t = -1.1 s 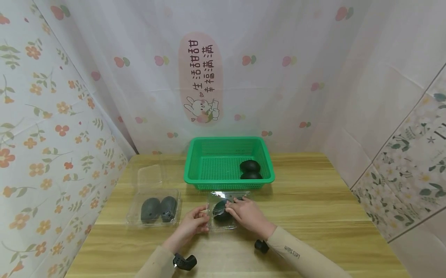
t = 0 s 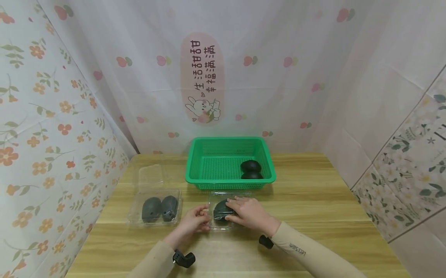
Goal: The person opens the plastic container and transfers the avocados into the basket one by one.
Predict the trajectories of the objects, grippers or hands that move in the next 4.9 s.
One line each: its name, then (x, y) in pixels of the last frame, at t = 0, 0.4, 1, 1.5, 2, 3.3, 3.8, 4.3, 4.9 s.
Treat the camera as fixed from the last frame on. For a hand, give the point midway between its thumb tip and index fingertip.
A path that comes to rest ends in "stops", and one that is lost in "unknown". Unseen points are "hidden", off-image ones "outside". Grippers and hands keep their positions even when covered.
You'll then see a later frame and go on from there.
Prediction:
clear plastic clamshell container: (229, 213) (229, 213) (230, 215) (230, 216) (231, 216) (231, 219) (237, 219) stops
left hand: (212, 213) (211, 212) (210, 212) (209, 211) (209, 209) (212, 203) (213, 200) (214, 196) (213, 195)
right hand: (228, 212) (227, 209) (228, 200) (231, 196) (235, 193) (255, 194) (266, 198) (273, 207) (271, 212)

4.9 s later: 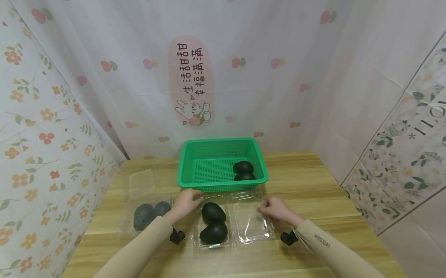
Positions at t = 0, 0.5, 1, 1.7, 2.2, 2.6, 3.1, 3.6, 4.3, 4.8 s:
left hand: (206, 198) (198, 209) stops
right hand: (264, 212) (264, 214) (264, 211) (262, 211) (261, 212) (262, 209) (250, 210) (234, 216) (218, 222) (213, 227)

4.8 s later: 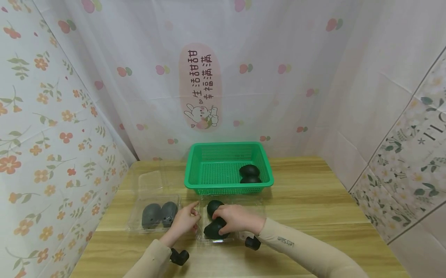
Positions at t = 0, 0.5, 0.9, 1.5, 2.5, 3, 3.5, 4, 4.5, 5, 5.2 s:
dark green avocado: (217, 229) (216, 228) (216, 228) (215, 228) (215, 228) (214, 226) (214, 225) (214, 223) (215, 222) (215, 220) (216, 218)

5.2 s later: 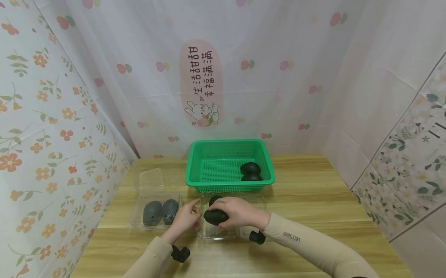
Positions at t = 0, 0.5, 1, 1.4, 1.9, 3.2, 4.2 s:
dark green avocado: (217, 216) (219, 212) (218, 206) (220, 200) (222, 190) (228, 170) (229, 164)
right hand: (216, 220) (219, 214) (218, 210) (218, 203) (221, 193) (227, 172) (227, 166)

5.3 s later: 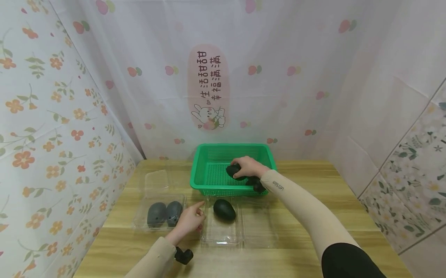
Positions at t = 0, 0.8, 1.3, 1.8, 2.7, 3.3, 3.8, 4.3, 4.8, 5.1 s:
dark green avocado: (236, 171) (236, 178) (236, 179) (237, 180) (237, 181) stops
right hand: (233, 171) (234, 179) (234, 181) (235, 181) (235, 183) (236, 184) (236, 181) (237, 180) (236, 177) (232, 183)

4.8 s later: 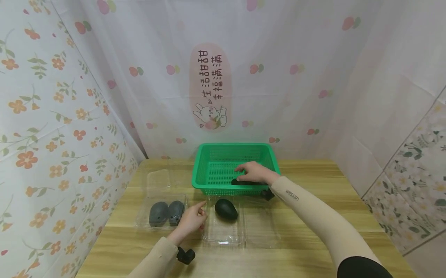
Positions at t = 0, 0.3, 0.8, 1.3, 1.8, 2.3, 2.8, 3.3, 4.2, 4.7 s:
dark green avocado: (226, 209) (226, 209) (226, 209) (226, 209) (225, 211) (224, 212) (223, 214) (222, 218) (222, 216) (223, 211)
right hand: (237, 176) (233, 183) (226, 199) (221, 210) (222, 213) (220, 214) (220, 217) (218, 221) (219, 220) (220, 215)

